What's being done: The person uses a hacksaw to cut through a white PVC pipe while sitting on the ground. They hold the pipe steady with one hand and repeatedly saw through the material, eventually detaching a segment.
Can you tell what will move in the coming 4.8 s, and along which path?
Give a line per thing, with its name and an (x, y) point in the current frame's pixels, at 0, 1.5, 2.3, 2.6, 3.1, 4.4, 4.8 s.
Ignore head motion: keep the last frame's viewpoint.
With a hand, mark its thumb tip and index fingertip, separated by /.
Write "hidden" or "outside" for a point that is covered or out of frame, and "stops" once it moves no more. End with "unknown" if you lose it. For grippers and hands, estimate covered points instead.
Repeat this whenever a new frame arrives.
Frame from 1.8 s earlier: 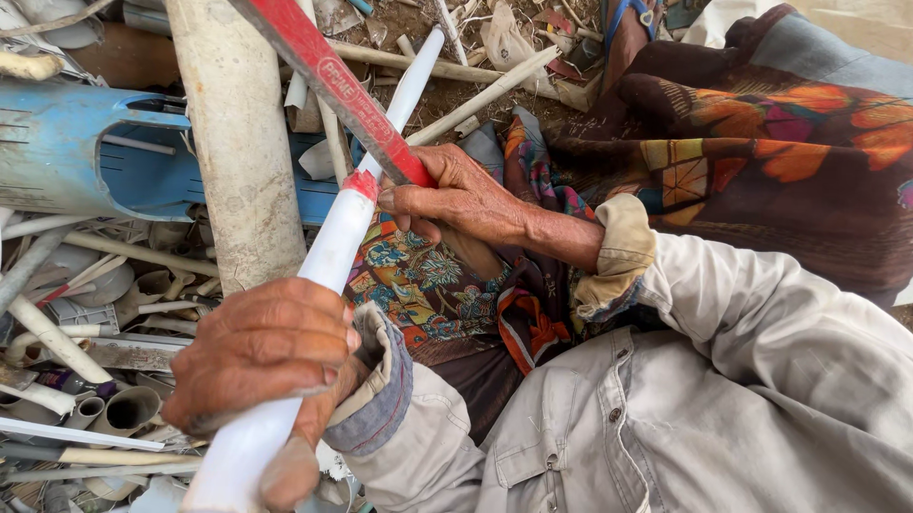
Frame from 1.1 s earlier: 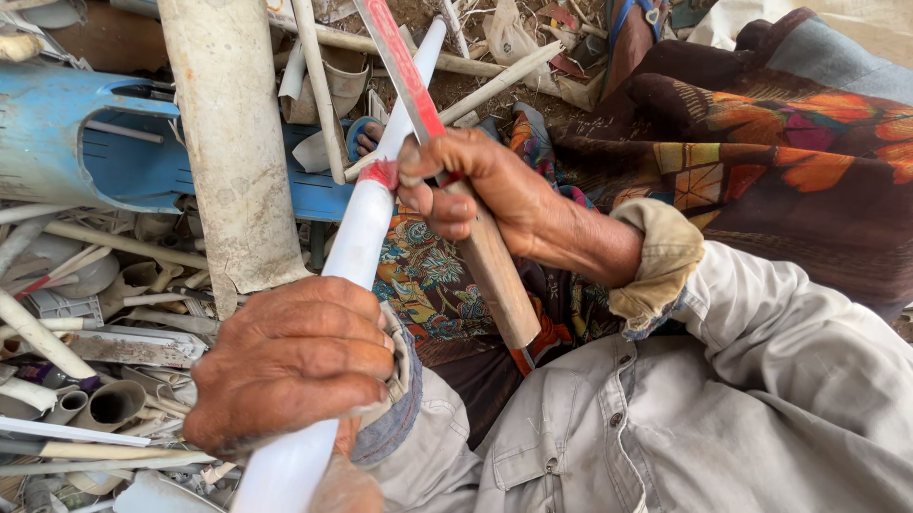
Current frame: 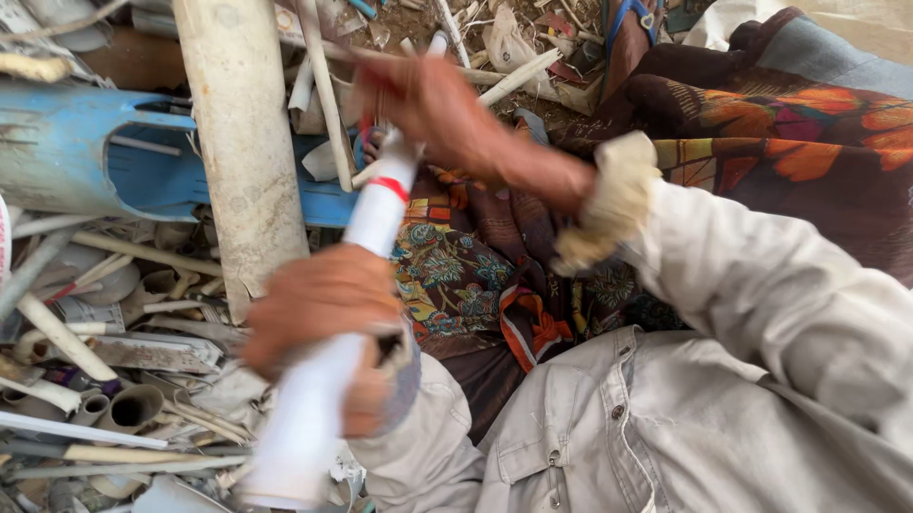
white PVC pipe: (378, 214) (385, 199) (324, 211) (321, 216) (311, 224) outside outside
red hacksaw blade with wooden handle: (392, 78) (377, 146) (322, 185) (322, 193) (339, 221) outside outside
strip of red tape: (388, 187) (394, 178) (339, 192) (340, 198) hidden outside outside
left hand: (397, 383)/(384, 314) (431, 386)/(392, 339) (233, 409)/(238, 358) (242, 407)/(241, 367) (153, 422)/(185, 357) outside outside
right hand: (361, 91)/(365, 101) (408, 233)/(386, 200) (353, 178)/(361, 208) (351, 184)/(376, 202) (365, 208)/(382, 220) outside outside

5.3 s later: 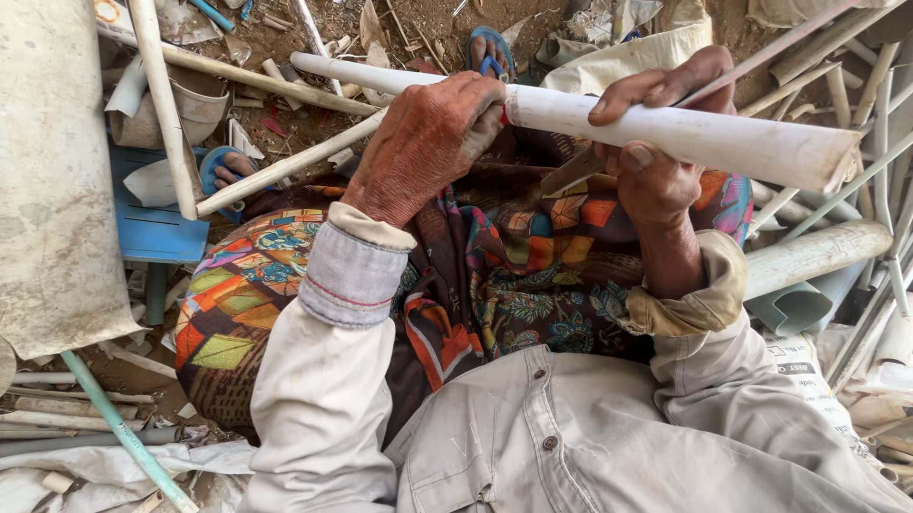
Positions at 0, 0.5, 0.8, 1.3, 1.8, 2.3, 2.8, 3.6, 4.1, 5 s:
white PVC pipe: (542, 110) (544, 106) (519, 171) (447, 310) (480, 369) (616, 416) (594, 399) (564, 411) (559, 407) (568, 460)
red hacksaw blade with wooden handle: (699, 95) (698, 95) (690, 183) (558, 243) (529, 312) (773, 414) (755, 411) (697, 397) (685, 389) (715, 436)
strip of red tape: (505, 108) (508, 104) (490, 166) (425, 298) (489, 393) (582, 420) (555, 392) (528, 416) (524, 417) (525, 448)
left hand: (495, 112)/(494, 95) (484, 113)/(478, 118) (459, 133)/(470, 173) (443, 287)/(454, 274) (538, 403)/(494, 330) (587, 438)/(573, 403) (529, 423)/(552, 395) (517, 420)/(524, 413) (511, 437)/(514, 408) (523, 474)/(512, 429)
right hand: (634, 142)/(674, 91) (638, 134)/(682, 86) (594, 226)/(634, 190) (509, 277)/(518, 280) (464, 398)/(465, 301) (731, 394)/(697, 360) (690, 378)/(672, 354) (640, 377)/(624, 361) (628, 367)/(609, 357) (676, 459)/(628, 395)

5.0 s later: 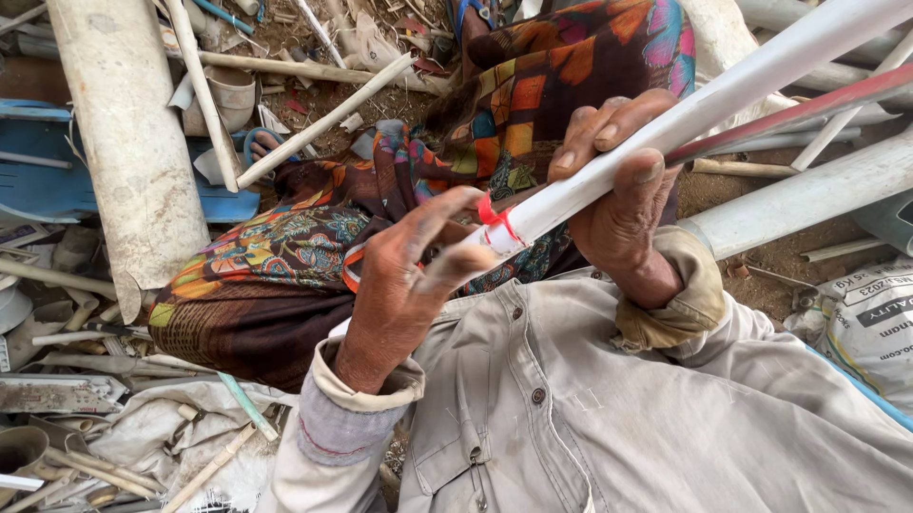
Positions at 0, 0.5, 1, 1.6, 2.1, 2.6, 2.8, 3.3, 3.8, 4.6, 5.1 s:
white PVC pipe: (535, 217) (518, 197) (510, 222) (486, 185) (476, 198) (449, 206) (460, 170) (489, 138) (505, 125) (521, 110) (533, 139)
red hacksaw blade with wooden handle: (699, 148) (681, 151) (682, 191) (632, 122) (615, 151) (607, 146) (614, 122) (654, 108) (667, 101) (691, 103) (740, 146)
strip of red tape: (489, 212) (482, 212) (454, 213) (457, 213) (447, 225) (323, 147) (291, 84) outside outside hidden hidden
left hand: (490, 240)/(474, 195) (483, 237)/(464, 213) (447, 206)/(430, 202) (470, 239)/(427, 201) (433, 232)/(425, 211) (341, 159)/(303, 154) (296, 99)/(282, 76) outside outside (415, 31)/outside (496, 172)/(490, 116)
right hand: (645, 174)/(604, 146) (607, 143)/(586, 119) (584, 185)/(580, 150) (572, 135)/(552, 113) (579, 153)/(555, 125) (552, 151)/(549, 132) (571, 116)/(562, 107) (587, 99)/(583, 87) (617, 80)/(596, 86) (636, 74)/(625, 70) (689, 144)/(687, 100)

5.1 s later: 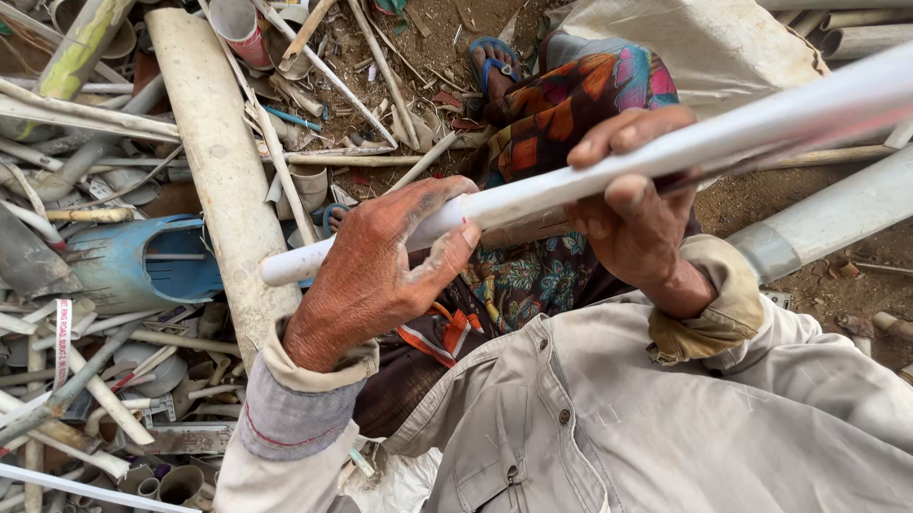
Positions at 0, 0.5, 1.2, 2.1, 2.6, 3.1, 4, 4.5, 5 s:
white PVC pipe: (499, 204) (502, 213) (525, 224) (526, 239) (524, 233) (499, 225) (525, 245) (516, 257) (506, 234)
red hacksaw blade with wooden handle: (685, 178) (692, 193) (678, 147) (695, 205) (662, 148) (606, 137) (676, 227) (711, 197) (720, 287)
left hand: (472, 236)/(466, 189) (469, 247)/(477, 188) (498, 265)/(489, 219) (492, 262)/(479, 227) (523, 281)/(500, 262) (519, 278)/(486, 230) (498, 272)/(478, 234) (503, 311)/(451, 256) (473, 266)/(417, 253)
right hand: (634, 185)/(629, 146) (640, 188)/(637, 149) (644, 140)/(618, 124) (613, 172)/(623, 149) (575, 153)/(591, 129) (544, 130)/(547, 134) (609, 207)/(639, 170) (663, 191)/(645, 136) (656, 243)/(677, 214)

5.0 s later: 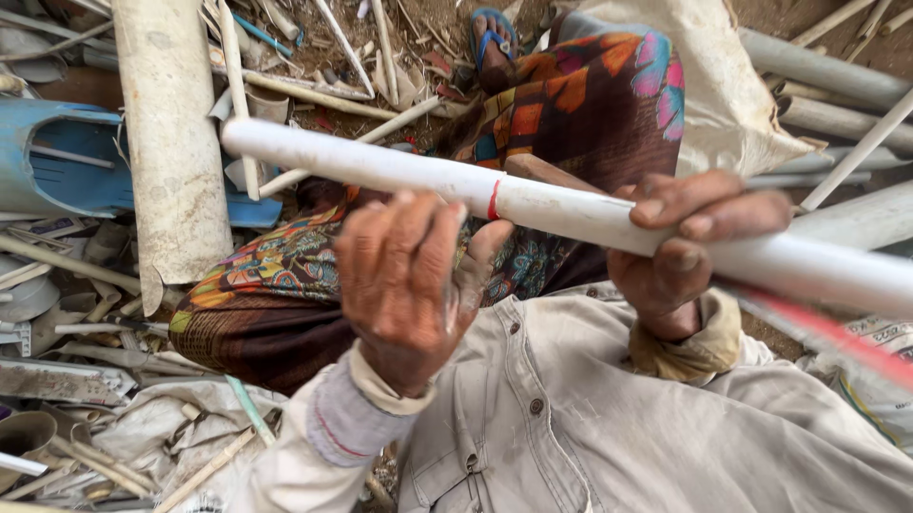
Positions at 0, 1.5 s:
white PVC pipe: (531, 204) (483, 184)
red hacksaw blade with wooden handle: (735, 289) (716, 224)
left hand: (499, 226)/(452, 198) (376, 174)/(429, 149)
right hand: (685, 238)/(706, 215) (654, 201)/(645, 146)

